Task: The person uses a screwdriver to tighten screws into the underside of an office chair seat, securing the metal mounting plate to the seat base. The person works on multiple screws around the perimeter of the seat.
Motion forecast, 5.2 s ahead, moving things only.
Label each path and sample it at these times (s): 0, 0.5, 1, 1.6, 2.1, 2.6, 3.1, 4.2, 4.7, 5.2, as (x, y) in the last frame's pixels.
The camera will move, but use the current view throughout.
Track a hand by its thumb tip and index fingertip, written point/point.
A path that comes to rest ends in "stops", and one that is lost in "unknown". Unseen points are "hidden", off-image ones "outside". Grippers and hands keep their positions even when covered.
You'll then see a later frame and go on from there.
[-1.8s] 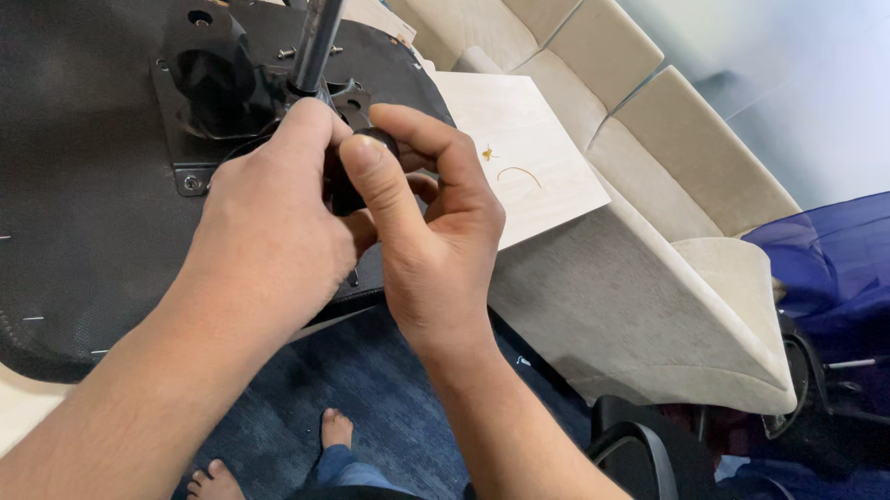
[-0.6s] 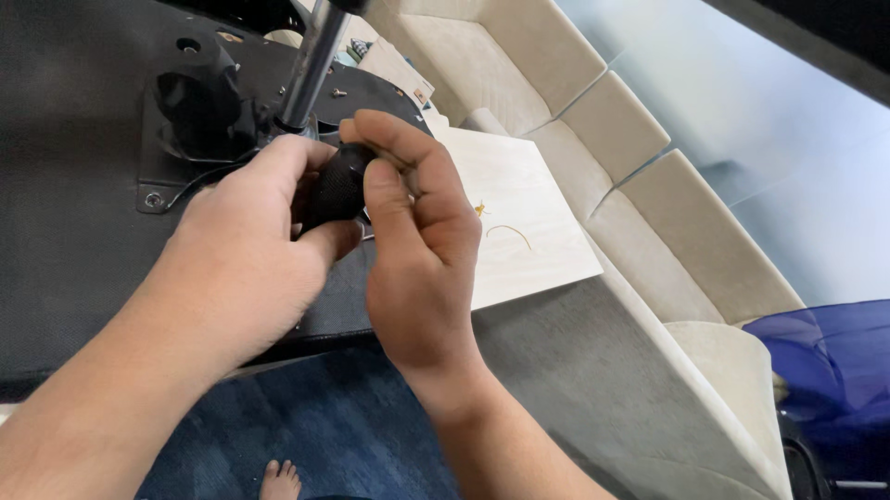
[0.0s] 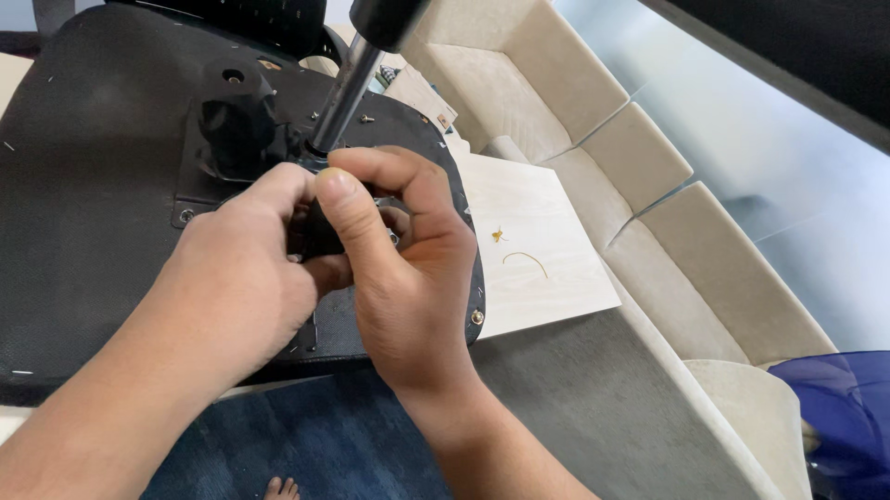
black-handled screwdriver: (317, 226) (315, 221) (331, 219) (332, 222) (315, 242) (323, 248) (335, 249) (345, 223) (348, 246) (354, 233)
left hand: (339, 260)/(314, 215) (352, 247)/(315, 210) (352, 260)/(331, 204) (349, 257)/(326, 210) (355, 243)/(323, 203) (365, 250)/(317, 217) (375, 254)/(323, 226) (377, 239)/(295, 205) (389, 236)/(337, 202) (378, 237)/(319, 204)
right hand: (345, 194)/(341, 172) (340, 189)/(336, 163) (372, 193)/(356, 173) (368, 198)/(346, 173) (352, 228)/(344, 192) (358, 229)/(351, 194) (370, 218)/(360, 183) (377, 203)/(369, 181) (377, 217)/(371, 192) (408, 219)/(385, 185)

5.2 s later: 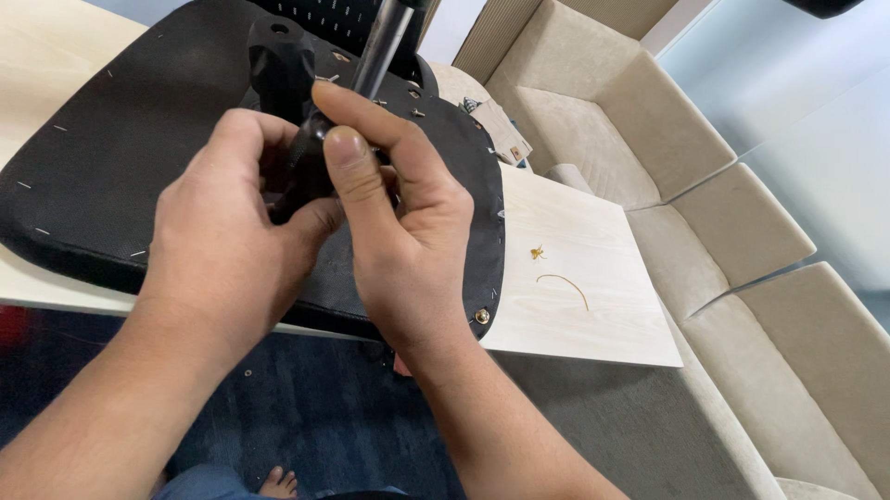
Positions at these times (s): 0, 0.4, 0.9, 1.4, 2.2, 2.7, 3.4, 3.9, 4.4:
black-handled screwdriver: (303, 174) (325, 169) (324, 166) (318, 166) (284, 160) (310, 169) (256, 174) (263, 174) (274, 188)
left hand: (346, 197)/(293, 152) (351, 205)/(317, 164) (339, 215)/(307, 169) (328, 207)/(308, 166) (322, 215)/(289, 186) (318, 223)/(306, 190) (283, 227)/(279, 212) (286, 221)/(282, 203) (301, 218)/(306, 196)
right hand: (338, 145)/(327, 111) (369, 142)/(367, 109) (354, 135)/(342, 104) (343, 125)/(329, 83) (302, 139)/(303, 99) (343, 133)/(325, 109) (261, 152)/(274, 114) (287, 153)/(287, 117) (281, 160)/(299, 133)

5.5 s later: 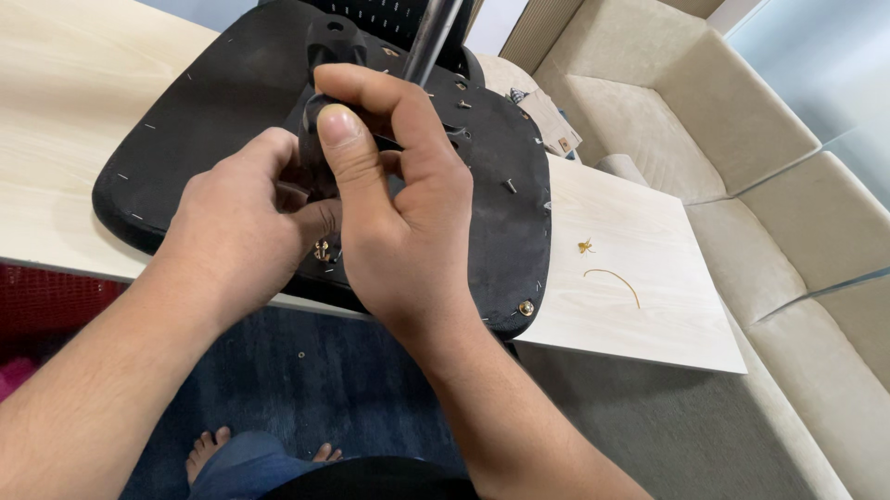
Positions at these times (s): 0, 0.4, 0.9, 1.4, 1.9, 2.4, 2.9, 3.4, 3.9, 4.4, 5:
black-handled screwdriver: (314, 153) (305, 159) (310, 155) (314, 156) (317, 150) (317, 151) (318, 145) (322, 135) (305, 137) (303, 139) (324, 133)
left hand: (345, 205)/(314, 187) (317, 201)/(325, 177) (342, 202)/(331, 178) (345, 186)/(341, 169) (337, 193)/(324, 172) (347, 190)/(330, 165) (354, 175)/(336, 148) (348, 180)/(316, 143) (335, 183)/(309, 143) (331, 177)/(314, 137) (328, 186)/(309, 149)
right hand: (339, 122)/(330, 94) (303, 135)/(311, 101) (321, 128)/(322, 99) (319, 124)/(324, 94) (336, 120)/(332, 85) (327, 123)/(332, 91) (340, 124)/(335, 93) (344, 101)/(329, 74) (317, 97)/(307, 65) (318, 98)/(302, 71) (309, 124)/(328, 68)

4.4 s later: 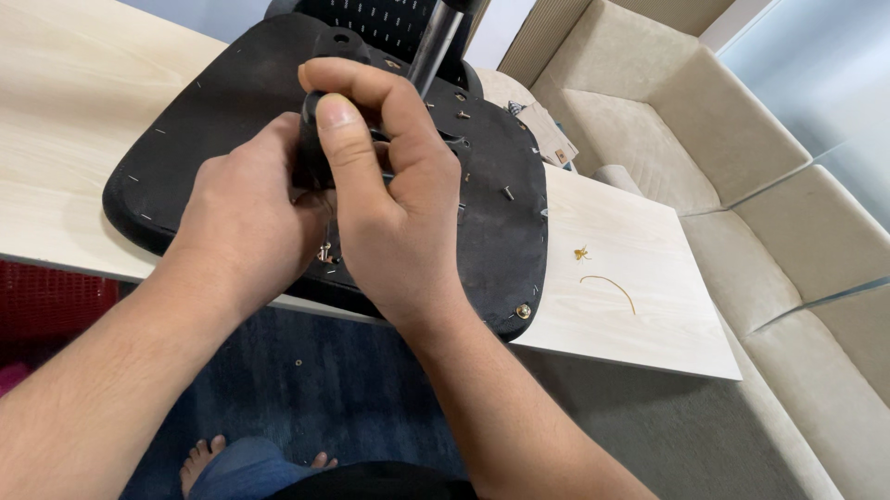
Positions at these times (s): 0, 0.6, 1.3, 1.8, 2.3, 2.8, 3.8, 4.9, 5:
black-handled screwdriver: (311, 147) (331, 142) (326, 156) (327, 148) (324, 143) (306, 147) (319, 143) (313, 136) (311, 136)
left hand: (337, 184)/(322, 146) (334, 193)/(316, 158) (363, 179)/(338, 143) (353, 179)/(329, 142) (345, 183)/(325, 150) (340, 177)/(312, 153) (337, 182)/(321, 157) (315, 201)/(322, 166) (314, 200)/(321, 165)
right hand: (327, 107)/(312, 83) (318, 132)/(336, 80) (336, 105)/(331, 79) (336, 110)/(332, 76) (330, 110)/(333, 69) (314, 114)/(311, 75) (324, 123)/(338, 74) (302, 125)/(326, 74) (297, 126)/(322, 77)

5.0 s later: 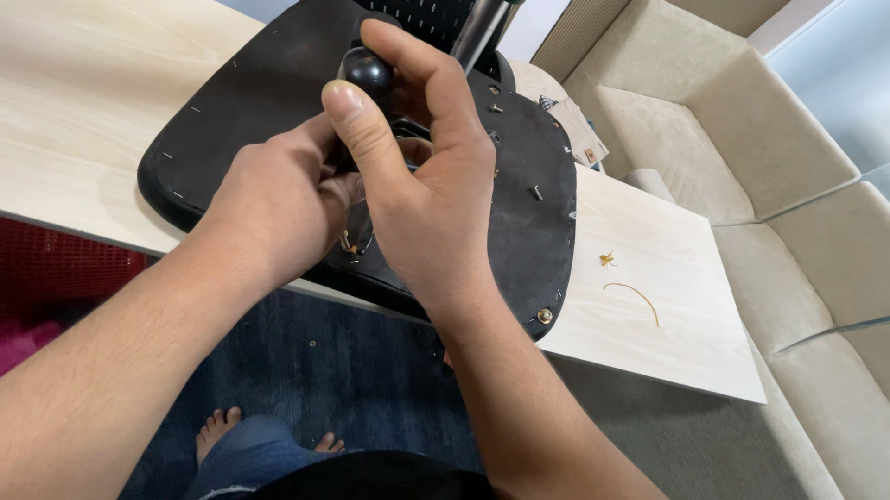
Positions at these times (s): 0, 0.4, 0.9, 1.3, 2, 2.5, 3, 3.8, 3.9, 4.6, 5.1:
black-handled screwdriver: (349, 114) (344, 113) (339, 111) (337, 108) (330, 108) (323, 105) (344, 111) (369, 104) (373, 107) (370, 119) (373, 130)
left hand: (345, 180)/(354, 146) (342, 172)/(360, 131) (337, 173)/(350, 136) (340, 173)/(341, 142) (324, 176)/(337, 129) (319, 179)/(332, 139) (360, 179)/(348, 169) (362, 179)/(353, 157) (359, 187)/(352, 161) (380, 178)/(372, 137) (382, 179)/(371, 141)
right hand: (338, 100)/(367, 52) (327, 94)/(356, 50) (324, 96)/(348, 51) (325, 95)/(350, 48) (318, 95)/(339, 45) (303, 98)/(324, 41) (298, 114)/(331, 56) (333, 102)/(363, 40) (331, 109)/(367, 37) (359, 96)/(379, 53) (378, 87)/(392, 48)

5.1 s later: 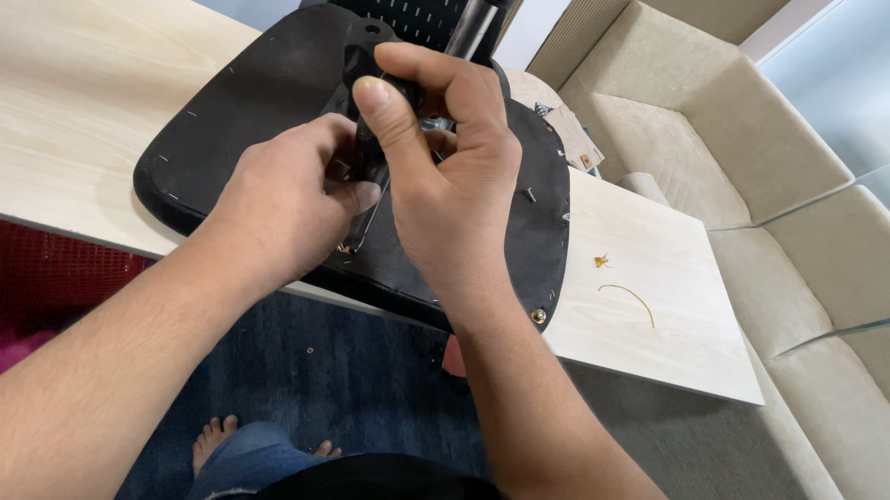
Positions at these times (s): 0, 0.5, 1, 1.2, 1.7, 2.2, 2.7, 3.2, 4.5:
black-handled screwdriver: (367, 139) (363, 137) (350, 139) (347, 138) (345, 140) (345, 141) (348, 138) (348, 139) (357, 120)
right hand: (371, 97)/(384, 60) (369, 92)/(371, 62) (354, 94)/(366, 66) (349, 97)/(362, 72) (346, 96)/(349, 72) (347, 98)/(352, 72) (358, 98)/(356, 72) (356, 95)/(354, 68) (379, 84)/(367, 59)

